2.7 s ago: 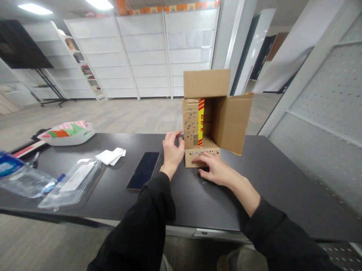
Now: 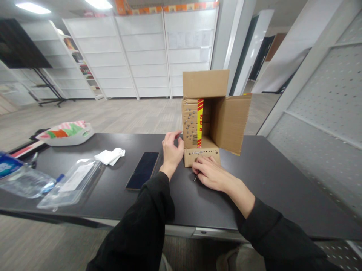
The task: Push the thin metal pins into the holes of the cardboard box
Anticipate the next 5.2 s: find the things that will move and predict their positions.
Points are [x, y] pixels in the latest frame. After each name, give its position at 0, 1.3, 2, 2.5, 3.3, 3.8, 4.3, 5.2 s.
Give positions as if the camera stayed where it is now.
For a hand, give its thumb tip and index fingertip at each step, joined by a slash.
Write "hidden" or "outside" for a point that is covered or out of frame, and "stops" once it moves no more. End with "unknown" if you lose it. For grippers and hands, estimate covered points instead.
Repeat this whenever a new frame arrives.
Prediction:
thin metal pin: [196, 177] [200, 151] [201, 152] [207, 149] [206, 149] [205, 149] stops
right hand: [202, 173]/[197, 176] [203, 160]/[198, 151] [204, 158]/[199, 151] [207, 151]/[206, 146] [209, 148]/[209, 148] [208, 150]/[207, 150] [207, 150]/[206, 150] [205, 151]/[203, 151]

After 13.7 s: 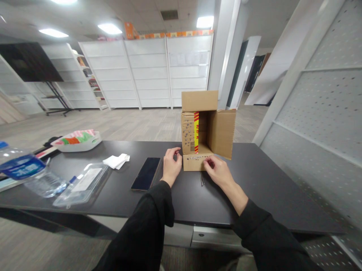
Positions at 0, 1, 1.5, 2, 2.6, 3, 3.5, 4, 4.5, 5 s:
left hand: [177, 155]/[181, 150] [185, 166]/[190, 161] [188, 167]/[191, 158] stops
right hand: [206, 162]/[205, 164] [207, 178]/[200, 175] [208, 184]/[199, 177] [207, 183]/[199, 177] [205, 182]/[199, 178] [204, 183]/[199, 179] [204, 182]/[199, 178] [205, 182]/[200, 178] [205, 180]/[199, 178] [209, 178]/[206, 175]

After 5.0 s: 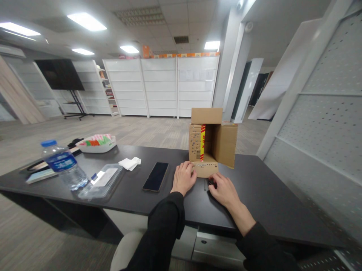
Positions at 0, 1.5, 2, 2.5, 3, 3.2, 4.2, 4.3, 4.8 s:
thin metal pin: [208, 186] [209, 182] [213, 180] [214, 179] [218, 177] [217, 178] [214, 182] [214, 182] [218, 178]
right hand: [213, 185]/[210, 182] [216, 181]/[216, 184] [219, 178]/[218, 180] [215, 182]/[215, 180] [223, 178]/[220, 179] [221, 178]/[219, 179] [215, 182]/[216, 186] [215, 182]/[215, 185] [216, 179]/[217, 179]

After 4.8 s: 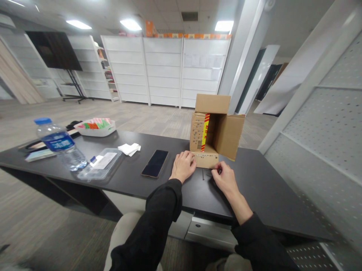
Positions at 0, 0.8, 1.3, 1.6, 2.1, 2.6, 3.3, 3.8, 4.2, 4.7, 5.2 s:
thin metal pin: [217, 169] [212, 154] [212, 155] [210, 155] [209, 154] [209, 153] [208, 153] stops
right hand: [215, 170]/[216, 170] [213, 155]/[213, 154] [212, 156]/[211, 155] [211, 155]/[209, 155] [210, 154]/[209, 152] [210, 154]/[209, 152] [209, 154]/[208, 155] stops

